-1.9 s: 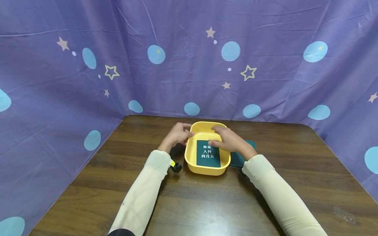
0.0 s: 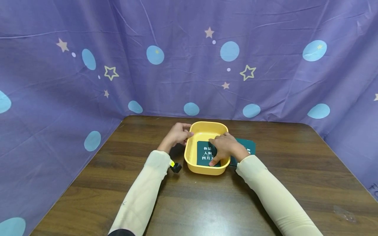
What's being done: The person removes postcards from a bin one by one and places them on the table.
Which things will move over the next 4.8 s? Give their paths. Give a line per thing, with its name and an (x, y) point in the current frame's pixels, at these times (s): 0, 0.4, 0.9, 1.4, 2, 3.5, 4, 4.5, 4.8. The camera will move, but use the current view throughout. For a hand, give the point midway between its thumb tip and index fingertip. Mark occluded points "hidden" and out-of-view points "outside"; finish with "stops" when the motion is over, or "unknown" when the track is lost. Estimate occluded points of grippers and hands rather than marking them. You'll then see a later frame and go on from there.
teal postcard with large white characters: (209, 156) (209, 157) (209, 158) (209, 158) (209, 158) (205, 152) (206, 147) (212, 137) (218, 132)
right hand: (205, 152) (205, 153) (204, 153) (204, 152) (205, 154) (200, 145) (204, 131) (212, 121) (220, 116)

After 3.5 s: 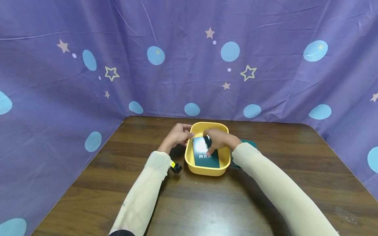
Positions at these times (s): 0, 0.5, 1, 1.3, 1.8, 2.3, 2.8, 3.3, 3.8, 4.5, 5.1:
teal postcard with large white characters: (206, 153) (206, 148) (210, 138) (216, 133) (239, 131) (245, 138) (245, 150) (243, 153) (243, 154) (241, 158) (241, 158)
right hand: (200, 145) (204, 132) (212, 122) (221, 117) (242, 116) (247, 125) (238, 138) (237, 142) (236, 145) (225, 127) (204, 139)

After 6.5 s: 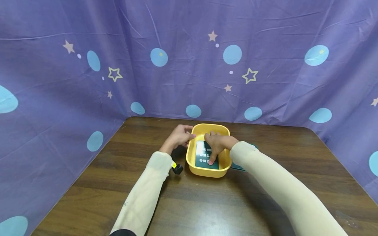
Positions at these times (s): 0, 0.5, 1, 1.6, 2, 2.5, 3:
teal postcard with three lines of small white text: (207, 157) (205, 154) (211, 140) (235, 128) (247, 133) (246, 149) (245, 154)
right hand: (202, 152) (201, 142) (210, 126) (235, 113) (247, 119) (243, 134) (237, 144)

